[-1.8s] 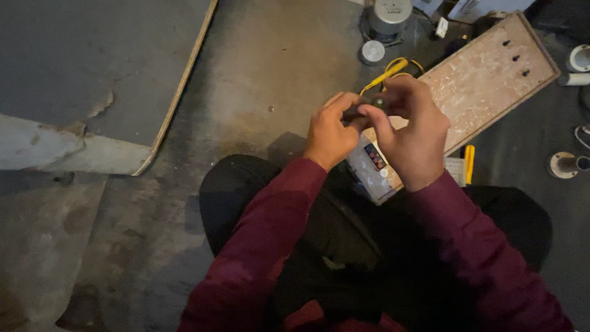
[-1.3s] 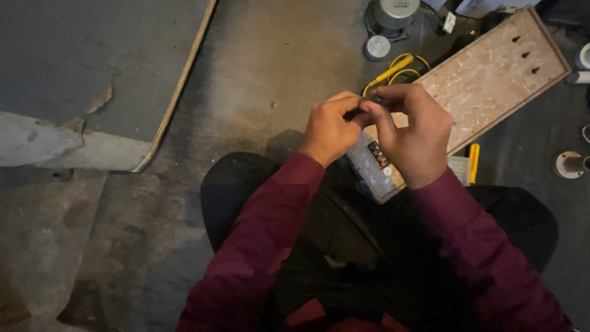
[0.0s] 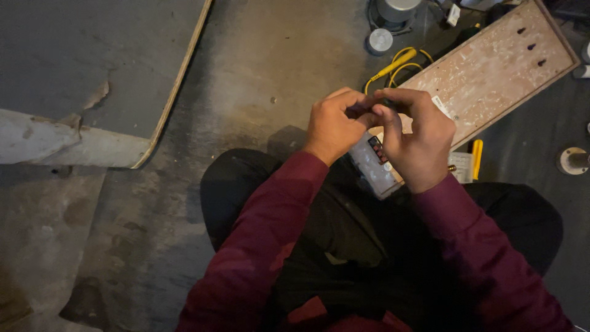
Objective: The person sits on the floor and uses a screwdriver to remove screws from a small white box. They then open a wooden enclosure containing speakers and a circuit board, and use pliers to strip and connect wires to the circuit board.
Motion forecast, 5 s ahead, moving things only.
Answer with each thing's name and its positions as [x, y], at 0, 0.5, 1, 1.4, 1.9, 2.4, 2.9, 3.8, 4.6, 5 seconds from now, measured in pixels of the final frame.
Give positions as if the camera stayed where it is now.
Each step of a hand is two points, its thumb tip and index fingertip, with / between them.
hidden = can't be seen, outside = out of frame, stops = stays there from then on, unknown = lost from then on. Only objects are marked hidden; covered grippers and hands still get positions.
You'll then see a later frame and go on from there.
green-handled screwdriver: [377, 104] [378, 104] [379, 111] [365, 117] [366, 118] [366, 119] [362, 122] [360, 108] stops
left hand: [382, 114]/[367, 106] [376, 113]/[372, 99] [366, 160]/[343, 120] [365, 157]/[343, 111] [365, 156]/[345, 110] [368, 157]/[348, 110] [367, 156]/[349, 115] [359, 117]/[363, 107] [362, 119]/[365, 110] [364, 116]/[357, 106]
right hand: [379, 106]/[390, 94] [379, 103]/[392, 92] [382, 102]/[393, 97] [374, 105]/[382, 105] [372, 121]/[390, 117] [386, 121]/[393, 124] [379, 126]/[378, 122] [356, 121]/[354, 86] [362, 106]/[364, 90] [364, 103]/[362, 86]

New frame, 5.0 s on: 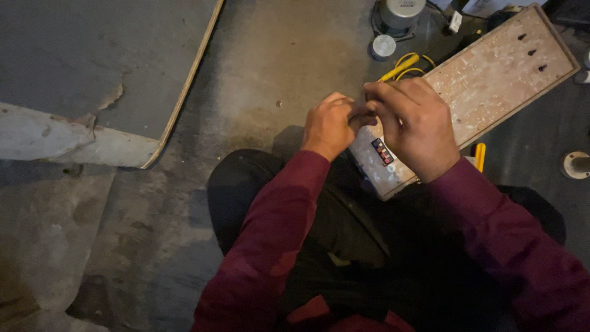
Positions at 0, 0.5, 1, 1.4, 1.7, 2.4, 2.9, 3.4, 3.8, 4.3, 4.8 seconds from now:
green-handled screwdriver: [366, 109] [374, 105] [377, 118] [378, 118] [372, 122] [373, 121] [371, 122] [373, 120] [382, 116] [367, 120] [364, 115]
left hand: [369, 118]/[363, 109] [360, 117]/[366, 108] [365, 160]/[350, 120] [365, 160]/[344, 113] [364, 159]/[352, 123] [369, 161]/[354, 120] [366, 161]/[350, 127] [367, 161]/[353, 123] [365, 160]/[349, 130] [366, 158]/[351, 126] [365, 126]/[370, 107]
right hand: [371, 104]/[370, 88] [377, 98]/[386, 92] [384, 110]/[407, 111] [383, 121]/[399, 117] [394, 125]/[394, 117] [391, 122]/[401, 125] [388, 127]/[391, 123] [394, 124]/[380, 112] [391, 112]/[399, 108] [390, 124]/[372, 110] [399, 120]/[368, 102]

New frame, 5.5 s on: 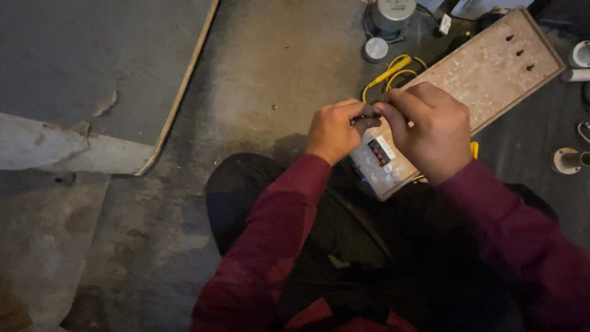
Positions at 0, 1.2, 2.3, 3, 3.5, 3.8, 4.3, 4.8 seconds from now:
left hand: [378, 121]/[372, 112] [367, 110]/[360, 101] [370, 114]/[367, 102] [368, 120]/[373, 98] [376, 120]/[372, 108] [374, 118]/[368, 108] [375, 118]/[370, 104] [374, 118]/[370, 103]
right hand: [379, 103]/[389, 94] [361, 106]/[372, 88] [373, 105]/[383, 90] [375, 114]/[392, 92] [376, 108]/[389, 86] [375, 108]/[388, 100] [379, 107]/[380, 91] [381, 108]/[381, 91]

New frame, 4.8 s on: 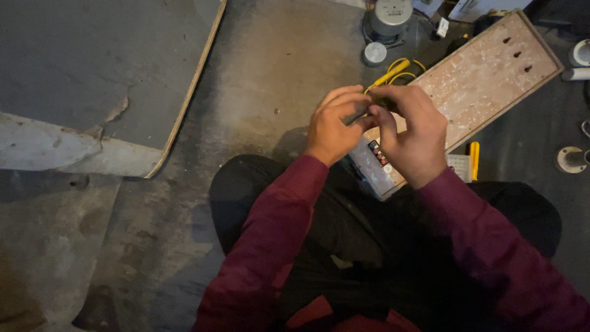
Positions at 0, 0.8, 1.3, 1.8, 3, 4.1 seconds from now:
green-handled screwdriver: [367, 111] [363, 110] [367, 109] [362, 112] [361, 100] [351, 109]
left hand: [372, 118]/[368, 103] [372, 118]/[365, 103] [372, 118]/[373, 101] [375, 118]/[368, 105] [367, 109]/[361, 98] [349, 118]/[343, 112]
right hand: [377, 107]/[377, 90] [377, 108]/[373, 88] [381, 105]/[375, 94] [376, 112]/[375, 95] [374, 116]/[388, 83] [358, 139]/[361, 119]

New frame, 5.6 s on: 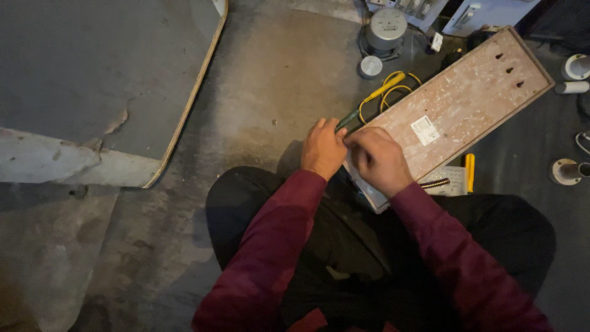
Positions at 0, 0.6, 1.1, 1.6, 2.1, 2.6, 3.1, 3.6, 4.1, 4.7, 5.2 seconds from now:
green-handled screwdriver: [346, 121] [346, 121] [427, 145] [474, 135] [478, 150] [477, 142] [476, 134] [475, 126] stops
wooden speaker enclosure with black front: [446, 126] [446, 126] [446, 126] [446, 126] [446, 126] [451, 119] [451, 102] [406, 72] [406, 93] [409, 96] [402, 95]
wooden back panel with circuit board: [446, 118] [446, 118] [446, 118] [446, 118] [446, 118] [450, 114] [426, 77] hidden hidden hidden hidden
left hand: [343, 130]/[338, 125] [342, 131]/[337, 128] [409, 158]/[416, 139] [455, 143]/[458, 129] [467, 158]/[471, 144] [427, 176]/[438, 160] [399, 122]/[393, 117] [357, 87]/[339, 67] [359, 111]/[334, 117] [362, 111]/[350, 124] [352, 109]/[349, 112]
right hand: [359, 149]/[349, 139] [361, 149]/[351, 136] [439, 149]/[446, 146] [477, 138]/[485, 129] [478, 147]/[463, 148] [487, 136]/[499, 143] [462, 130]/[428, 129] [417, 118]/[381, 121] [435, 111]/[423, 114] [448, 118]/[423, 118] [440, 118]/[416, 116]

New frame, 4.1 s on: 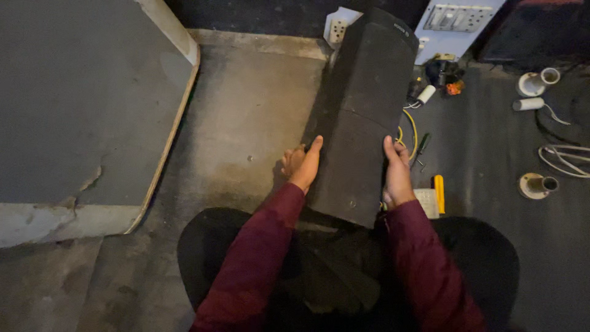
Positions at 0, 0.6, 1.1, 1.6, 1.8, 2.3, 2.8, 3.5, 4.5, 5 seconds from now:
wooden speaker enclosure with black front: [362, 120] [368, 121] [363, 120] [347, 119] [330, 115] [291, 113] [268, 110] [261, 110] stops
wooden back panel with circuit board: hidden hidden hidden hidden [375, 115] [355, 128] [353, 130] [357, 126] stops
left hand: [322, 139]/[303, 145] [323, 140]/[316, 152] [314, 138]/[316, 139] [340, 151]/[297, 125] [339, 154]/[288, 118] [292, 131]/[248, 118] [248, 142]/[227, 124] [326, 161]/[333, 135] [346, 178]/[348, 159] [346, 181]/[348, 161]
right hand: [390, 136]/[382, 138] [408, 138]/[387, 138] [402, 138]/[381, 137] [392, 136]/[368, 140] [368, 137]/[354, 137] [379, 148]/[379, 146] [363, 153]/[369, 152] [366, 153]/[373, 149] [355, 159]/[357, 152] [355, 161]/[353, 156]

